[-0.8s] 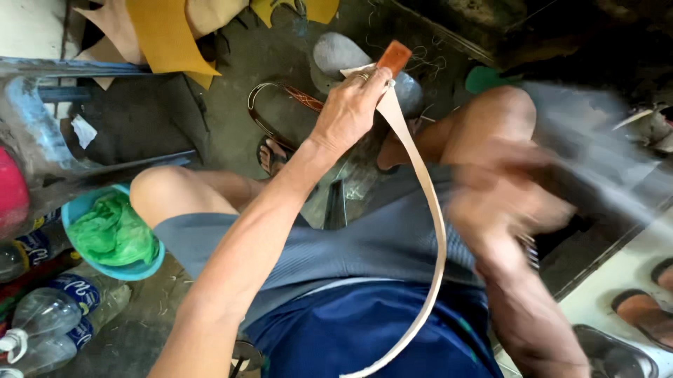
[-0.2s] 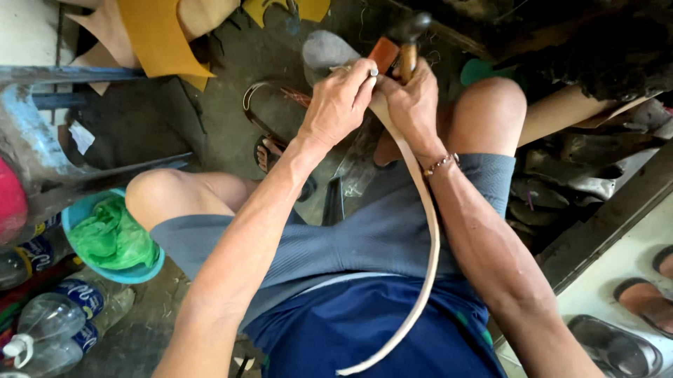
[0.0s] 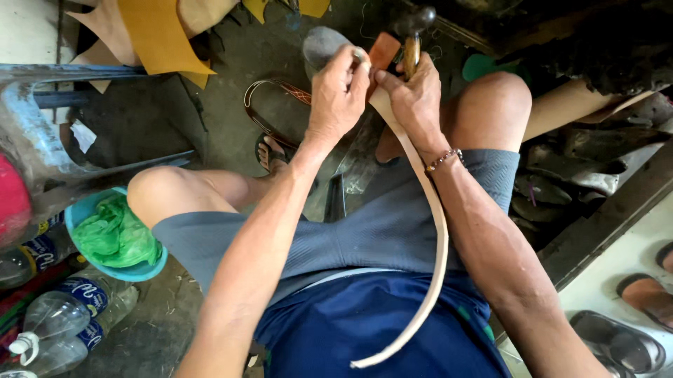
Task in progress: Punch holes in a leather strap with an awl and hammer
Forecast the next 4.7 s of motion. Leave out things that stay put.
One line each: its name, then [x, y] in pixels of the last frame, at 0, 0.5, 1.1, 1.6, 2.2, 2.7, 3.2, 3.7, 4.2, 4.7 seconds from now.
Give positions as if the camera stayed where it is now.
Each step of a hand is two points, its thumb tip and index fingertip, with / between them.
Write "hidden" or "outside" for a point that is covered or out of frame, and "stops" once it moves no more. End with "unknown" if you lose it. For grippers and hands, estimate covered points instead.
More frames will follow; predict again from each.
orange-brown leather strap: [381, 57] [374, 58] [371, 66] [371, 66] [375, 57] [375, 60] [362, 82] [369, 72] [366, 79] [365, 81]
long beige leather scrap: [434, 200] [431, 202] [426, 205] [431, 209] [425, 194] [424, 198] [438, 215] [436, 204] [445, 209] [444, 210]
metal hole punch: [360, 58] [350, 60] [351, 67] [356, 60] [370, 86] [380, 104] [317, 49] [333, 98] [331, 100] [332, 106]
left hand: [365, 62]/[367, 68] [357, 66]/[361, 70] [360, 70]/[365, 71] [364, 62]/[367, 66] [377, 92]/[384, 80] [379, 104]/[382, 87] [321, 44]/[329, 49] [349, 96]/[344, 103] [348, 97]/[341, 114] [346, 103]/[342, 119]
right hand: [378, 74]/[400, 72] [375, 74]/[397, 70] [372, 68]/[399, 67] [376, 68]/[400, 66] [366, 59]/[400, 61] [370, 65]/[401, 63] [371, 85]/[400, 68] [371, 78]/[402, 65] [376, 76]/[406, 63] [376, 75]/[404, 65]

